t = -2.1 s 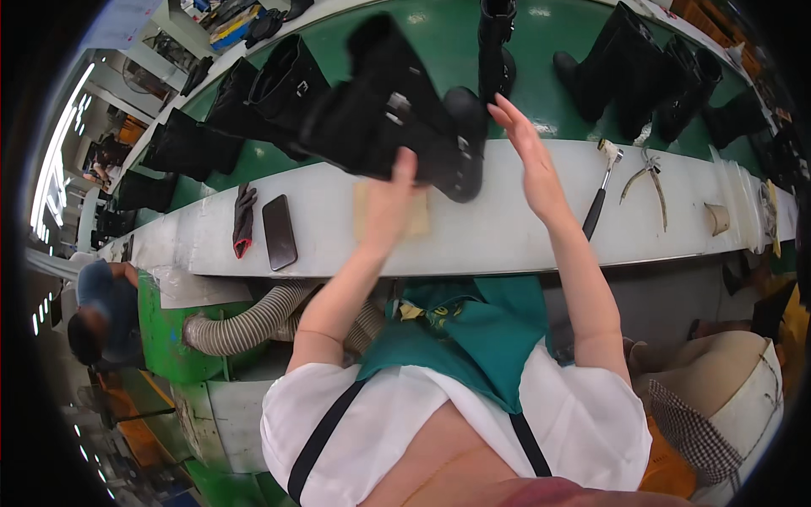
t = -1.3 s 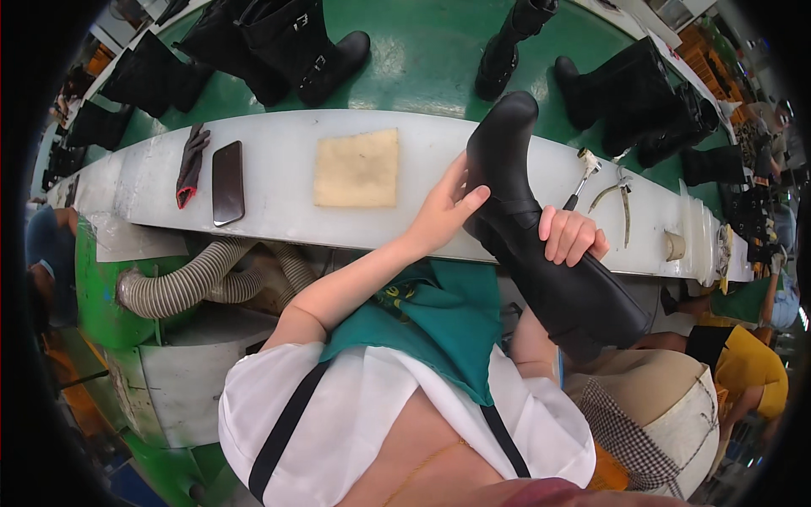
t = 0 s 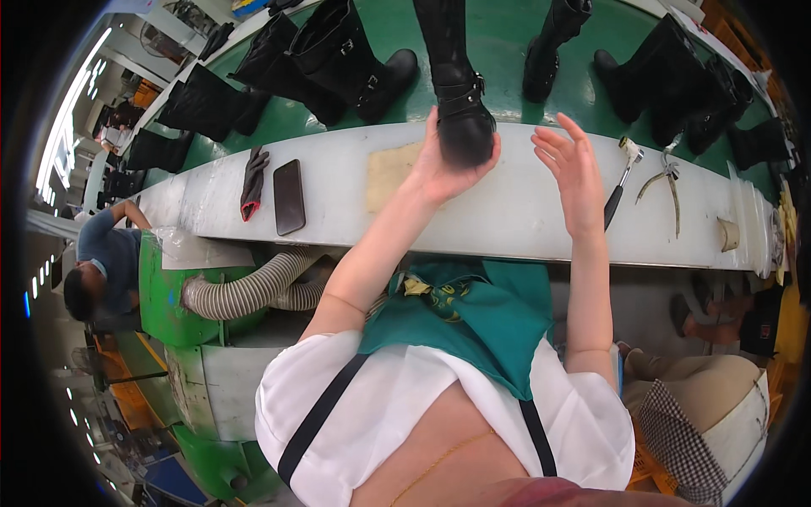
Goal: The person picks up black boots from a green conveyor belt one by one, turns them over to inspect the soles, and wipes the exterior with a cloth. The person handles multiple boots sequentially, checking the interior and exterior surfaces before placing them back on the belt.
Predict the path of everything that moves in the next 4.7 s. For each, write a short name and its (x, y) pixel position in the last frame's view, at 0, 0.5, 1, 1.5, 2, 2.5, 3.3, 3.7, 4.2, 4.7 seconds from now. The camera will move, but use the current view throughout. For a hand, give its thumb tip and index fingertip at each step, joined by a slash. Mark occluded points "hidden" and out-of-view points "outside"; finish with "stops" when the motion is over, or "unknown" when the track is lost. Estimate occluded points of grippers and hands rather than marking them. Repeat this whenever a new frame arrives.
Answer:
black quilted buckle boot: (456, 82) (482, 94) (495, 98) (462, 7) (482, 28) stops
black quilted buckle boot: (352, 61) (352, 61) (352, 61) (352, 61) (352, 61) (371, 35) (576, 135) (570, 197) (513, 183) (551, 179)
left hand: (442, 107)/(477, 117) (446, 116)/(496, 125) (490, 177)/(463, 109) (454, 5)/(454, 12) (430, 80)/(434, 75) (355, 45)/(361, 56) (551, 198)/(568, 155) (513, 218)/(526, 195) (498, 127)/(478, 94) (477, 153)/(506, 145)
right hand: (583, 141)/(558, 117) (493, 156)/(514, 105) (479, 201)/(496, 146) (502, 196)/(512, 154) (504, 205)/(507, 169) (505, 205)/(503, 172) (573, 75)/(555, 124) (599, 150)/(588, 194) (587, 201)/(569, 218) (647, 151)/(640, 173)

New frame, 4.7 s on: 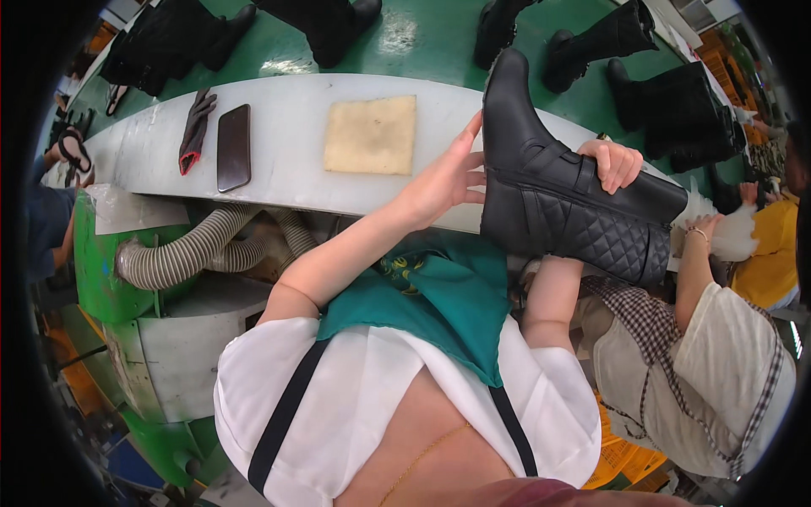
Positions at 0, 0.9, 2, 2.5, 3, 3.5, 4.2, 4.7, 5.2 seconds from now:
black quilted buckle boot: (564, 190) (479, 100) outside outside stops
black quilted buckle boot: (319, 23) (319, 23) (319, 23) (319, 23) outside (386, 41) (564, 211) (562, 211) (561, 202)
left hand: (465, 130)/(492, 124) (443, 124)/(490, 144) outside/(431, 5) (383, 47)/(386, 50) outside/(328, 9) (301, 80)/(324, 69) (466, 178)/(463, 136) (494, 170)/(487, 122) (493, 170)/(470, 110)
right hand: (639, 170)/(625, 187) (548, 78)/(503, 56) (526, 165)/(525, 142) (499, 185)/(494, 161) (502, 181)/(492, 165) (491, 93)/(478, 65) (580, 189)/(567, 197) (596, 199)/(575, 222) (595, 149)/(587, 190)

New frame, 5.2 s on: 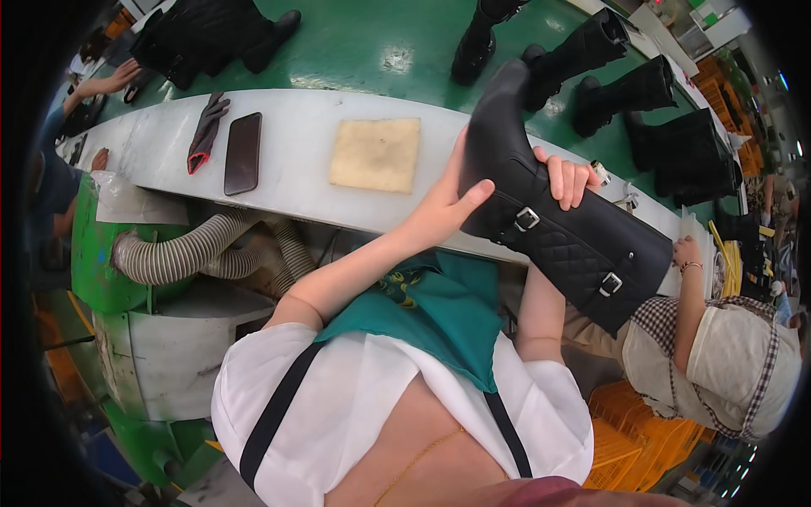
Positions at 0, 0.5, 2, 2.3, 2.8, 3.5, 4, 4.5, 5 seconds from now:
black quilted buckle boot: (555, 209) (563, 229) (446, 113) (500, 16) outside outside stops
black quilted buckle boot: (241, 28) (241, 28) (241, 28) (241, 28) (241, 28) outside outside (533, 167) (547, 233)
left hand: (492, 183)/(472, 129) (480, 167)/(471, 137) (424, 161)/(420, 148) (348, 22)/(377, 21) (425, 23)/(413, 14) (261, 11)/(258, 18) outside/(293, 4) (516, 212)/(520, 184) (436, 126)/(441, 104)
right hand: (587, 165)/(580, 204) (591, 174)/(572, 217) (418, 198)/(454, 134) (475, 189)/(503, 145) (476, 192)/(494, 155) (473, 191)/(487, 156) (469, 147)/(473, 109) (533, 76)/(503, 111) (567, 246)/(551, 212)

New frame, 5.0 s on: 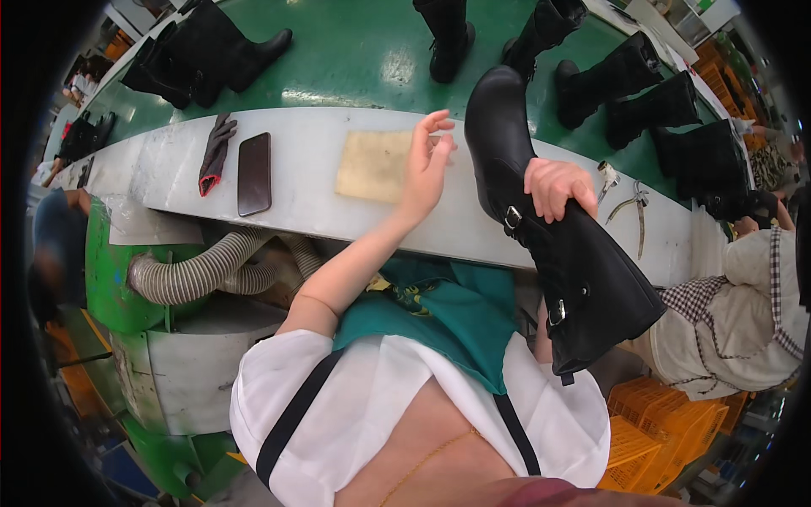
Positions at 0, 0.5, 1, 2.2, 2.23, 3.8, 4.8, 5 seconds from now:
black quilted buckle boot: (558, 234) (568, 240) (566, 238) (497, 115) (497, 118) (432, 19) stops
black quilted buckle boot: (231, 51) (231, 51) (231, 51) (231, 51) (231, 51) (231, 51) (320, 54) (438, 41)
left hand: (443, 135)/(447, 113) (478, 145)/(480, 118) (478, 155)/(487, 146) (454, 136)/(503, 156) (451, 137)/(495, 155) (295, 51)/(292, 62) (266, 39)/(298, 25) (436, 84)/(437, 59)
right hand: (577, 245)/(560, 213) (590, 235)/(577, 223) (591, 208)/(574, 227) (537, 63)/(494, 68) (537, 65)/(494, 69) (517, 184)/(513, 160) (497, 144)/(487, 113) (502, 70)/(480, 51)

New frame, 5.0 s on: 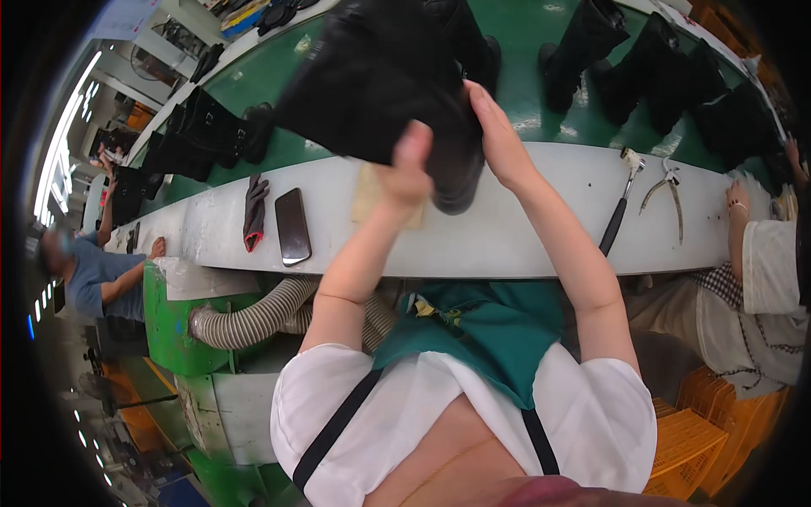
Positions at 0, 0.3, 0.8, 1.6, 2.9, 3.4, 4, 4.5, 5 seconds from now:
black quilted buckle boot: (393, 101) (586, 201) (563, 220) (551, 231) (387, 164) (328, 69) (375, 54) stops
black quilted buckle boot: (222, 129) (222, 129) (222, 129) (222, 129) (222, 129) (222, 129) (222, 129) (239, 95) (251, 150)
left hand: (421, 131)/(418, 103) (580, 255)/(574, 228) (465, 180)/(467, 161) (473, 197)/(464, 164) (337, 165)/(365, 158) (341, 74)/(343, 76) (263, 131)/(268, 142) (246, 124)/(241, 133) (233, 114)/(233, 151)
right hand: (486, 94)/(462, 78) (571, 118)/(566, 163) (597, 187)/(591, 215) (572, 187)/(571, 223) (524, 182)/(526, 145) (534, 204)/(534, 177) (535, 206)/(534, 179) (533, 205)/(532, 177) (519, 195)/(511, 163)

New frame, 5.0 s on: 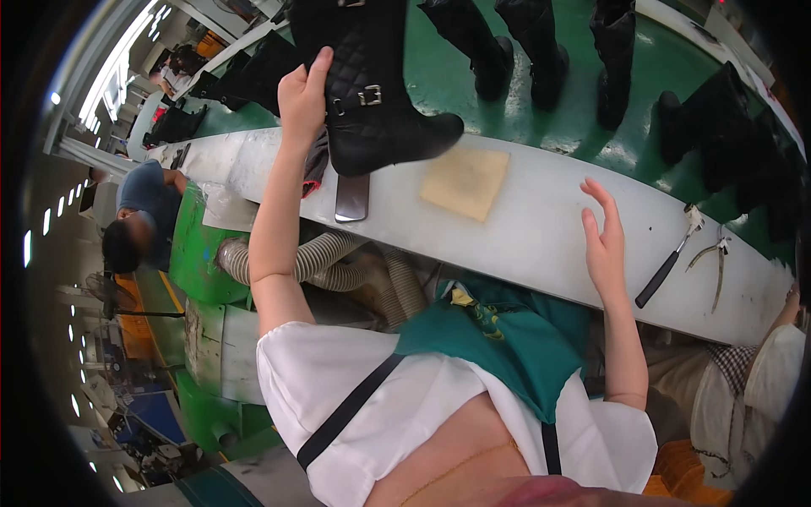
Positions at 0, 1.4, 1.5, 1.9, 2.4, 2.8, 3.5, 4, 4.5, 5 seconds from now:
black quilted buckle boot: (370, 89) (663, 108) (668, 109) (644, 137) (635, 143) (622, 169) (660, 252) (667, 231) (641, 198) (655, 191)
left hand: (328, 53)/(318, 91) (613, 165)/(607, 99) (618, 156)/(611, 97) (621, 166)/(615, 110) (616, 171)/(608, 116) (595, 208)/(595, 142) (566, 298)/(585, 280) (562, 265)/(563, 218) (589, 242)/(565, 167) (605, 239)/(574, 155)
right hand: (589, 215)/(590, 182) (666, 114)/(629, 96) (672, 113)/(659, 111) (658, 73)/(670, 93) (652, 80)/(654, 82) (635, 103)/(647, 110) (619, 357)/(639, 394) (663, 267)/(666, 243) (681, 255)/(664, 210) (695, 251)/(674, 205)

